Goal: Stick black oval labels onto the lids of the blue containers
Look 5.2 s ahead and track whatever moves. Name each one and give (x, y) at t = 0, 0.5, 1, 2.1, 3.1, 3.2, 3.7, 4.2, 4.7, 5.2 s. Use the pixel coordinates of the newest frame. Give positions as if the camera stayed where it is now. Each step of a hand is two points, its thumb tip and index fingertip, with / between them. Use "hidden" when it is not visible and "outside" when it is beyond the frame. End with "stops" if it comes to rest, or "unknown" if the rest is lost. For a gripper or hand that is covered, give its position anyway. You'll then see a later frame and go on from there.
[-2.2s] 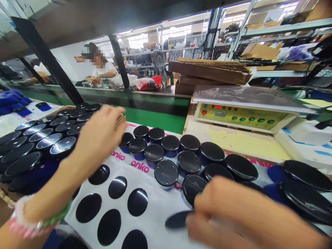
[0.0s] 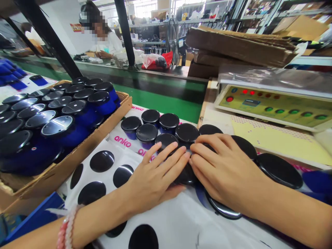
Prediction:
black oval label: hidden hidden outside (212, 158) stops
black oval label: (143, 238) (143, 238) (143, 238) (143, 238) (143, 238) (143, 238) (143, 238) (181, 179) (212, 130) (210, 136)
left hand: (182, 185)/(188, 159) (184, 188)/(207, 179) (202, 206)/(213, 177) (202, 201)/(208, 175) (228, 234)/(217, 169) (206, 220)/(207, 175) (131, 213)/(126, 212) (126, 211)/(124, 213) (205, 142)/(215, 114) (204, 144)/(213, 113)
right hand: (197, 161)/(194, 163) outside unknown

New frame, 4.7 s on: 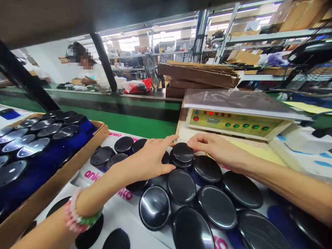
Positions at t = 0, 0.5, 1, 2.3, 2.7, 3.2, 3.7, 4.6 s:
black oval label: (117, 241) (117, 241) (117, 241) (117, 241) (134, 194) (157, 131) (164, 129) (150, 162)
left hand: (174, 166)/(180, 137) (175, 168)/(179, 136) (175, 168)/(179, 138) (81, 248)/outside (90, 244)/outside (142, 156)/(148, 155) unknown
right hand: (185, 143)/(189, 150) (185, 147)/(189, 153) (185, 147)/(191, 154) outside outside (146, 126)/(154, 134) (158, 126)/(168, 134) (142, 150)/(153, 156)

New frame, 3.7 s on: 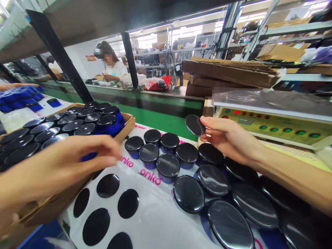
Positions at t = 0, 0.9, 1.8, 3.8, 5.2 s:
black oval label: (195, 125) (177, 156) (203, 162) (170, 165) (168, 168)
right hand: (199, 120)/(205, 129) (177, 142)/(185, 149) (194, 144)/(197, 156) (174, 150)/(185, 158) (173, 155)/(175, 159)

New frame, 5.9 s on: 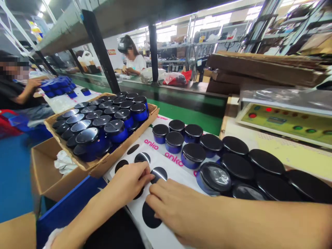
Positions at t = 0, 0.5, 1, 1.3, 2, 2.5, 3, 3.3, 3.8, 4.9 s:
black oval label: (151, 215) (153, 222) (214, 139) (211, 143) stops
black oval label: (158, 175) (158, 175) (158, 175) (158, 175) (158, 175) (158, 175) (158, 175) (158, 175) (157, 185) (162, 139)
left hand: (149, 174)/(146, 178) (152, 173)/(147, 176) (213, 153)/(208, 131) (210, 152)/(208, 133) (211, 151)/(209, 133) (210, 152)/(209, 134) (157, 150)/(156, 152) (142, 169)/(145, 171) (145, 168)/(145, 171) (160, 181)/(152, 164)
right hand: (166, 219)/(156, 207) (168, 221)/(167, 222) (217, 129)/(221, 135) (217, 133)/(221, 136) (216, 132)/(221, 139) (216, 134)/(217, 139) (192, 140)/(191, 143) (161, 188)/(151, 179) (161, 182)/(156, 182) (169, 135)/(166, 139)

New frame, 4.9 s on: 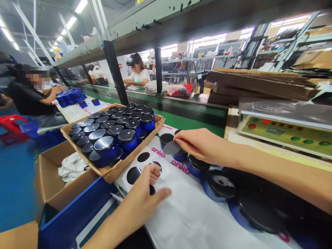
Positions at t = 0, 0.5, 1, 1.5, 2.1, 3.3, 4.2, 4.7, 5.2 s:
black oval label: (172, 147) (194, 124) (203, 133) (199, 139) stops
black oval label: (151, 190) (151, 190) (151, 190) (151, 190) (151, 190) (147, 197) (190, 120) (192, 131) (181, 145)
left hand: (170, 186)/(161, 171) (180, 141)/(179, 137) (202, 149)/(195, 134) (202, 149)/(196, 135) (201, 148)/(196, 135) (143, 179)/(140, 181) (193, 149)/(189, 143) (158, 136)/(155, 144) (162, 159)/(154, 139)
right hand: (178, 143)/(175, 147) (197, 121)/(199, 121) (204, 127)/(206, 132) (200, 133)/(203, 137) (200, 133)/(204, 136) (147, 203)/(146, 191) (191, 116)/(196, 119) (194, 125)/(198, 130) (183, 136)/(190, 142)

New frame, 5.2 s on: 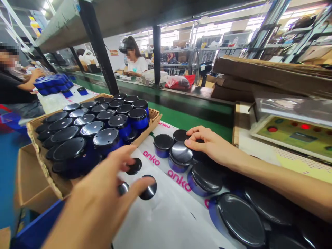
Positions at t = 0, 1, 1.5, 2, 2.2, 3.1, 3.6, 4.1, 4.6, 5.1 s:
black oval label: (147, 187) (147, 187) (147, 187) (147, 187) (145, 188) (145, 194) (168, 131) (163, 141) stops
left hand: (153, 177)/(143, 147) (183, 170)/(175, 146) (184, 170)/(176, 144) (153, 170)/(155, 159) (130, 179)/(131, 182) (130, 179)/(138, 172) (168, 155)/(161, 130) (170, 155)/(165, 138) stops
right hand: (185, 141)/(193, 149) (184, 145)/(192, 153) (184, 145)/(191, 151) (178, 159)/(181, 160) (151, 193)/(145, 183) (141, 194)/(145, 192) (168, 124)/(178, 130) (166, 133)/(171, 136) (167, 135)/(173, 137) (167, 135)/(173, 138)

